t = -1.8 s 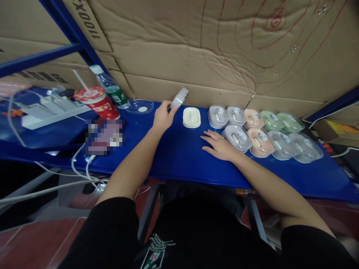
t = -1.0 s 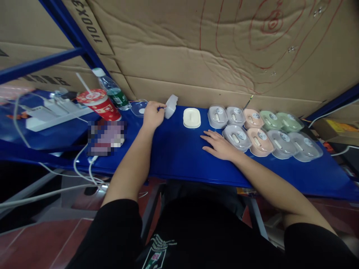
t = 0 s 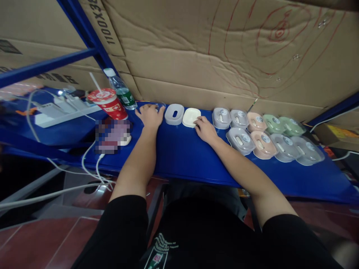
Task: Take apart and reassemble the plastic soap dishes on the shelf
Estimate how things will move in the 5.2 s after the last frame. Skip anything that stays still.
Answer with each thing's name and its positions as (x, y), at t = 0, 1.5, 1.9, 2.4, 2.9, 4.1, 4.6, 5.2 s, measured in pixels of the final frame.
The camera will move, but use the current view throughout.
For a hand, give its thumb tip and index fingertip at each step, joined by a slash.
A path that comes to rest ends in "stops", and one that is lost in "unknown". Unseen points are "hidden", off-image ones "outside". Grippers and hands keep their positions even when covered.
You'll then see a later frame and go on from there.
clear soap dish lid: (222, 117) (203, 110) (202, 106) (197, 107) (186, 100) (150, 106) stops
gray slotted soap dish body: (222, 120) (203, 115) (202, 111) (202, 109) (203, 107) (201, 114) stops
cream soap dish tray: hidden hidden hidden hidden (202, 108) (201, 115) (199, 117) (198, 117)
left hand: (165, 108)/(161, 108) (192, 115)/(191, 113) (198, 116)/(196, 111) (198, 119)/(195, 112) (191, 114)/(183, 102) (155, 112)/(151, 106) (153, 110)/(151, 109) (153, 109)/(149, 107)
right hand: (197, 127)/(193, 122) (198, 122)/(206, 106) (197, 122)/(204, 104) (192, 127)/(194, 110) (195, 123)/(208, 101) (197, 126)/(202, 110) (197, 127)/(201, 121) (197, 127)/(201, 121)

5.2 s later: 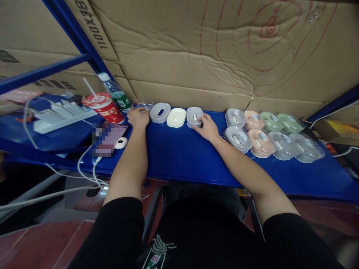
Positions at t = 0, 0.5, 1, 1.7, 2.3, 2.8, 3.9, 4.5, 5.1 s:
gray slotted soap dish body: (195, 117) (194, 116) (191, 106) (196, 105) (197, 105) (195, 107) (166, 91) (161, 106) (159, 107)
cream soap dish tray: (195, 117) (194, 116) (192, 108) (172, 96) (176, 107) (179, 112) stops
left hand: (149, 111)/(145, 109) (155, 108)/(151, 104) (192, 122)/(187, 121) (169, 114)/(169, 113) (176, 120)/(177, 119) (176, 123)/(178, 121) (173, 110)/(172, 107) (161, 116)/(163, 113) (175, 124)/(176, 119)
right hand: (193, 128)/(197, 121) (193, 127)/(195, 119) (190, 121)/(193, 111) (194, 116)/(198, 110) (194, 117)/(199, 110) (193, 117)/(197, 111) (189, 129)/(188, 110) (189, 130)/(187, 117) (189, 130)/(187, 117)

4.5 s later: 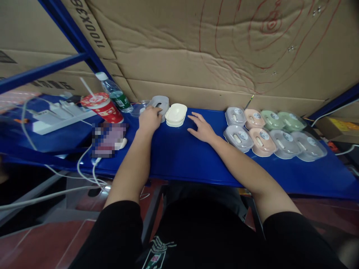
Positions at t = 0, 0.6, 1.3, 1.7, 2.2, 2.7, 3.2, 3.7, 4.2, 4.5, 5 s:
clear soap dish lid: (238, 137) (238, 137) (238, 137) (238, 137) (238, 137) (235, 140) (198, 136) (198, 127) (158, 93) (136, 98) (140, 105)
gray slotted soap dish body: (237, 140) (237, 140) (237, 140) (237, 140) (237, 140) (235, 145) (198, 141) (197, 139) stops
cream soap dish tray: hidden hidden hidden hidden hidden hidden (208, 139) (200, 140) stops
left hand: (160, 115)/(162, 112) (175, 124)/(175, 118) (175, 124)/(176, 118) (176, 123)/(176, 122) (177, 123)/(177, 120) (181, 121)/(180, 117) (190, 124)/(189, 121) (195, 140)/(196, 118) (145, 96)/(151, 99) (127, 101)/(132, 104) (134, 104)/(135, 105)
right hand: (189, 130)/(186, 116) (189, 130)/(186, 117) (190, 127)/(189, 115) (199, 122)/(205, 112) (196, 125)/(200, 114) (211, 129)/(220, 125) (199, 143)/(199, 124) (197, 138)/(202, 118) (204, 127)/(209, 111) (203, 130)/(205, 118) (200, 134)/(201, 124)

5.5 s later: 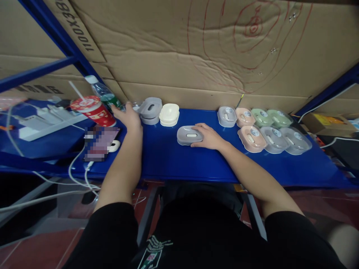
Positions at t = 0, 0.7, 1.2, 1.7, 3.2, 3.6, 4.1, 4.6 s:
gray slotted soap dish body: (190, 135) (193, 126) (197, 120) (146, 94) (150, 103) stops
cream soap dish tray: (191, 135) (191, 136) (192, 139) (192, 136) (193, 130) (194, 119) (172, 110) (171, 110)
clear soap dish lid: (227, 115) (227, 115) (227, 115) (227, 115) (227, 115) (227, 115) (227, 114) (206, 123)
gray slotted soap dish body: (227, 119) (227, 119) (227, 119) (227, 119) (227, 119) (227, 119) (228, 118) (204, 127)
right hand: (190, 147)/(189, 128) (194, 131)/(198, 123) (193, 135)/(202, 110) (194, 135)/(197, 115) (193, 143)/(193, 122) (200, 124)/(206, 109) (206, 125)/(212, 115) (197, 132)/(199, 120)

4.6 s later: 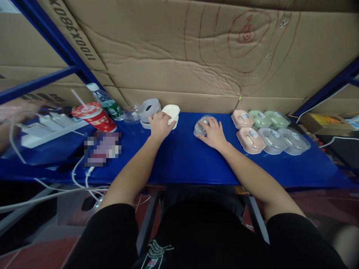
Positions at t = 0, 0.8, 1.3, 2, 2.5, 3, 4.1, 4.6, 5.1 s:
clear soap dish lid: (204, 126) (194, 125) (132, 92) (131, 110) stops
gray slotted soap dish body: (203, 130) (200, 131) (200, 130) (201, 129) (201, 124) (188, 113) (145, 105) stops
cream soap dish tray: hidden hidden hidden hidden (198, 137) (197, 132) (198, 125) (187, 120) (167, 110)
left hand: (175, 122)/(171, 119) (184, 123)/(185, 119) (124, 104)/(125, 103) (121, 100)/(124, 108) (191, 136)/(190, 121) (185, 122)/(183, 124) (176, 120)/(174, 115) (184, 127)/(180, 118) (172, 120)/(158, 103)
right hand: (196, 135)/(198, 123) (211, 132)/(197, 121) (197, 129)/(197, 118) (193, 137)/(196, 127) (195, 131)/(194, 126) (190, 139)/(190, 119) (194, 134)/(193, 131) (195, 130)/(195, 119) (215, 123)/(224, 116)

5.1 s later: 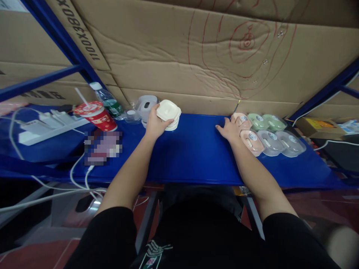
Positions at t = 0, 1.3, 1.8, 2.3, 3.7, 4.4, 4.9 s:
clear soap dish lid: (242, 120) (194, 127) (122, 103) (130, 111) hidden (132, 112) (132, 112)
pink slotted soap dish body: (242, 123) (206, 128) (206, 126) (206, 125) (205, 117) (203, 119) (202, 118)
cream soap dish tray: hidden hidden hidden hidden (130, 84) (174, 103) (169, 110)
left hand: (173, 121)/(160, 104) (183, 124)/(185, 121) (107, 106)/(119, 110) (115, 101)/(120, 104) (149, 105)/(144, 104) (174, 119)/(173, 116) (177, 120)/(175, 115)
right hand: (215, 124)/(224, 119) (212, 124)/(202, 116) (201, 130)/(204, 120) (202, 133)/(206, 124) (203, 123)/(209, 114) (200, 127)/(206, 114) (201, 125)/(206, 114)

